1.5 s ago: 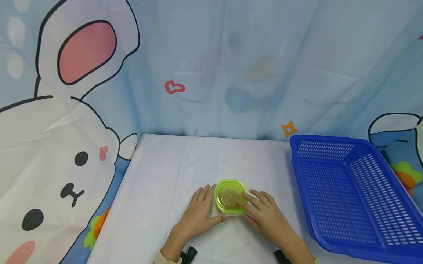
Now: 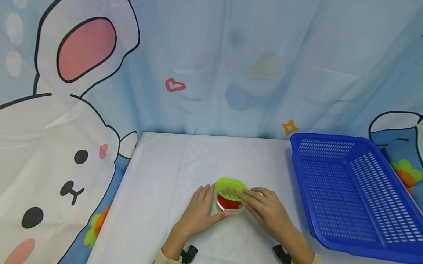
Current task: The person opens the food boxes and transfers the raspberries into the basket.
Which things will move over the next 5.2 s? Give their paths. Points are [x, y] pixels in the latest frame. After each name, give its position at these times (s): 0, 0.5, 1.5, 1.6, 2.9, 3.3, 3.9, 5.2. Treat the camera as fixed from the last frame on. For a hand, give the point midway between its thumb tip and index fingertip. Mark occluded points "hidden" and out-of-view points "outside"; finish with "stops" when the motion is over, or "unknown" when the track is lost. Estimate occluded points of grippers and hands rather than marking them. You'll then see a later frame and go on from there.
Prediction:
green plastic lid: [231, 188] [235, 181] [249, 166] [249, 166] [244, 170] stops
right hand: [252, 197] [257, 189] [272, 168] [271, 168] [271, 170] [272, 170] [263, 176] [239, 193]

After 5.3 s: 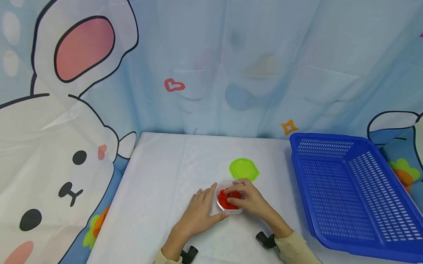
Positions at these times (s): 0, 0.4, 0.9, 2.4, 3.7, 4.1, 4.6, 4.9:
red raspberry: hidden hidden hidden [274, 170] [303, 158] hidden hidden hidden
right hand: [237, 195] [237, 197] [237, 198] [284, 170] [314, 156] [315, 142] [292, 149] [269, 162]

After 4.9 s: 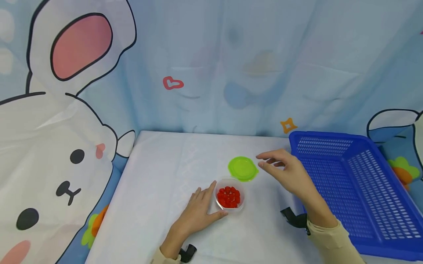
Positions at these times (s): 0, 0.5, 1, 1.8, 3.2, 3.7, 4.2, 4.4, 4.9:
red raspberry: hidden hidden hidden hidden [234, 180] [242, 176] [277, 157] [293, 143] [308, 143]
right hand: [268, 160] [243, 180] [235, 194] [235, 199] [245, 179] [254, 175] [288, 157] [304, 143] [316, 142]

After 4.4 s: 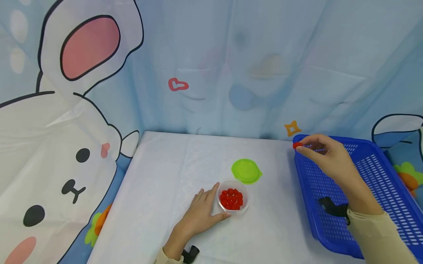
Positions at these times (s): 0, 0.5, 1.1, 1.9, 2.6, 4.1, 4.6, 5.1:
red raspberry: [297, 146] [312, 146] [307, 160] stops
right hand: [308, 146] [320, 145] [318, 158] [310, 149] [266, 173] [245, 203] stops

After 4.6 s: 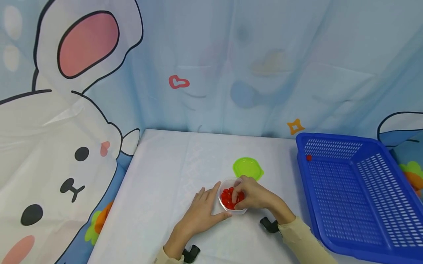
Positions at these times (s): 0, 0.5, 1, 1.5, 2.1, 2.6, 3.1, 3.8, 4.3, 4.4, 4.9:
red raspberry: hidden hidden hidden hidden hidden [236, 192] [238, 183] [286, 161] [318, 146] [320, 149] [317, 159]
right hand: [246, 204] [247, 203] [245, 203] [247, 204] [247, 203] [248, 191] [251, 182] [299, 160] [329, 145] [331, 147] [328, 157]

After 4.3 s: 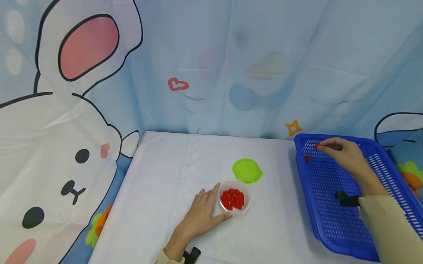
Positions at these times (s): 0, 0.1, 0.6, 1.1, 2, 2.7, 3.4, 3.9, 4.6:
red raspberry: [317, 147] [318, 150] [315, 159] stops
right hand: [327, 146] [329, 148] [326, 157] [327, 144] [267, 171] [247, 195] [244, 202] [245, 201] [247, 185]

